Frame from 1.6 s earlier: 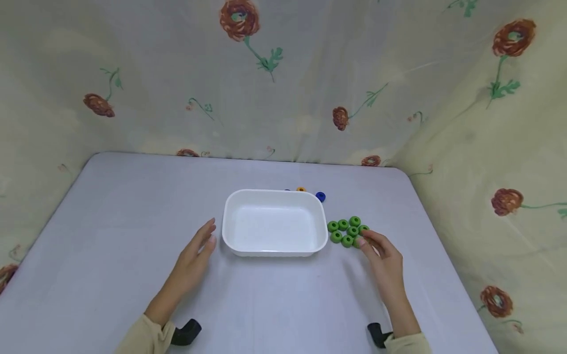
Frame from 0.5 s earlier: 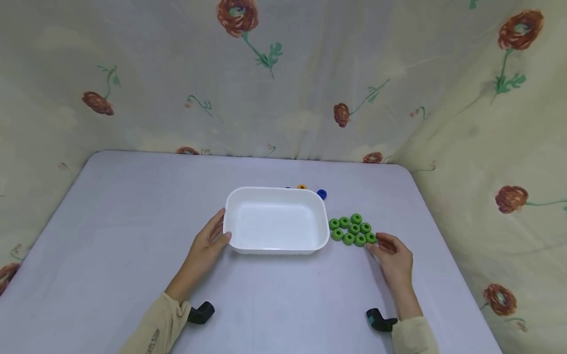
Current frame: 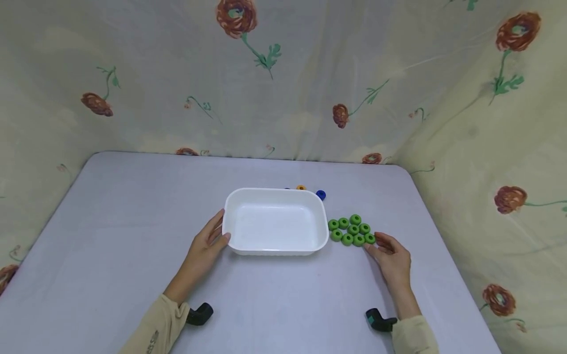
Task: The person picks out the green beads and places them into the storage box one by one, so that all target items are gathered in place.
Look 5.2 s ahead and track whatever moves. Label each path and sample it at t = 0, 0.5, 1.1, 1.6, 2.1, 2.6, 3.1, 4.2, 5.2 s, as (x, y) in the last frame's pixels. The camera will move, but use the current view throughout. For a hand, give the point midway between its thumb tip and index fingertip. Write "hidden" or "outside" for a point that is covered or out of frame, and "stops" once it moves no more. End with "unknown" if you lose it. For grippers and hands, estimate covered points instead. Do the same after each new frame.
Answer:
green bead: (369, 238) (370, 238) (373, 236) (340, 215) (278, 218) (251, 219) (243, 218) stops
right hand: (371, 234) (370, 234) (372, 232) (342, 212) (285, 215) (258, 217) (252, 215) (303, 209) (364, 237)

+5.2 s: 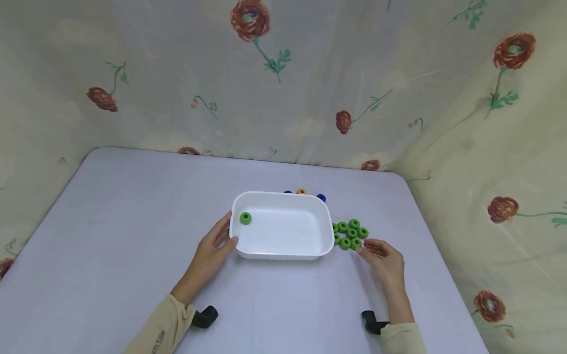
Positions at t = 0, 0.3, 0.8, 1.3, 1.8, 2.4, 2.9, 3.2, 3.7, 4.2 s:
green bead: (356, 244) (356, 244) (356, 242) (356, 242) (340, 222) (260, 220) (248, 227) stops
right hand: (362, 240) (360, 243) (358, 238) (359, 239) (343, 220) (267, 218) (255, 225) (254, 227) (252, 225) (306, 194)

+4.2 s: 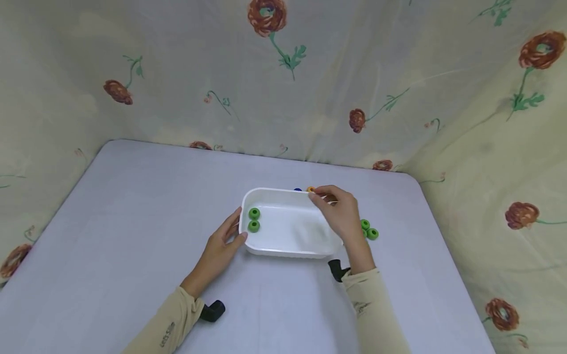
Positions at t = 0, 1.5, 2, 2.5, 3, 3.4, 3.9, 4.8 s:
green bead: (372, 234) (373, 232) (377, 225) (340, 201) (289, 206) (263, 224) (256, 234) (253, 232)
right hand: (316, 193) (373, 230) (376, 223) (343, 200) (296, 205) (271, 222) (264, 231) (267, 220)

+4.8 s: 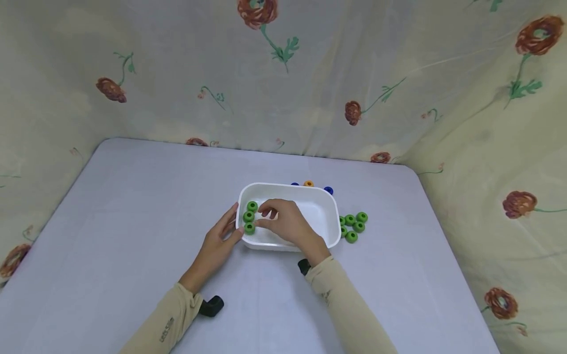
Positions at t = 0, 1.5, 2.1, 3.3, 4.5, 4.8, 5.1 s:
green bead: (361, 217) (361, 217) (362, 216) (365, 215) (338, 195) (307, 199) (283, 205)
right hand: (264, 216) (369, 212) (363, 212) (366, 212) (341, 194) (312, 198) (289, 204)

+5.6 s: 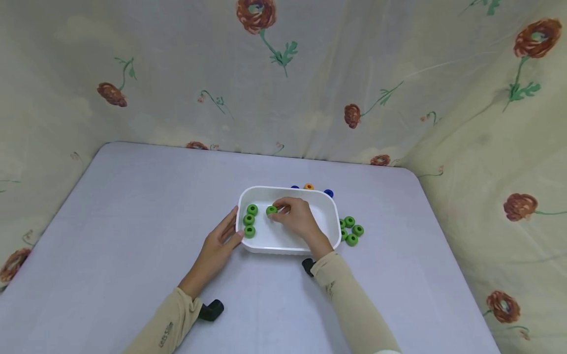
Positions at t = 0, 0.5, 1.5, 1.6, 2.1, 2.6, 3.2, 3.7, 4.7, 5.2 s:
green bead: (358, 230) (358, 230) (358, 230) (358, 230) (358, 230) (358, 229) (359, 228) (362, 221) (281, 217) (267, 223)
right hand: (278, 209) (273, 211) (353, 204) (361, 209) (362, 224) (362, 228) (361, 226) (363, 219) (287, 215) (274, 222)

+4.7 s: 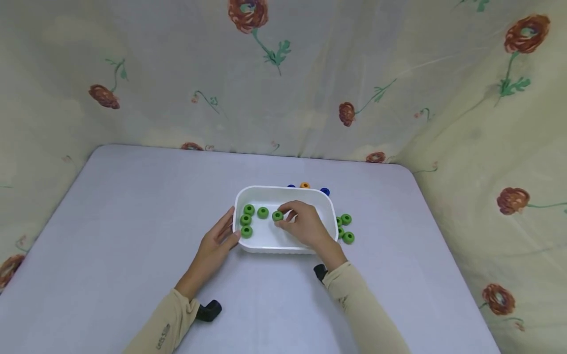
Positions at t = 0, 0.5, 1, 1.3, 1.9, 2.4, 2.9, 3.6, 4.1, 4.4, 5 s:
green bead: (277, 216) (264, 223) stops
green bead: (348, 237) (348, 237) (348, 237) (348, 237) (348, 237) (348, 237) (348, 236) (349, 235) (349, 235) (351, 225) (299, 222)
right hand: (284, 214) (270, 221) (268, 220) (279, 212) (349, 209) (352, 230) (350, 234) (351, 233) (351, 232) (352, 222) (303, 221)

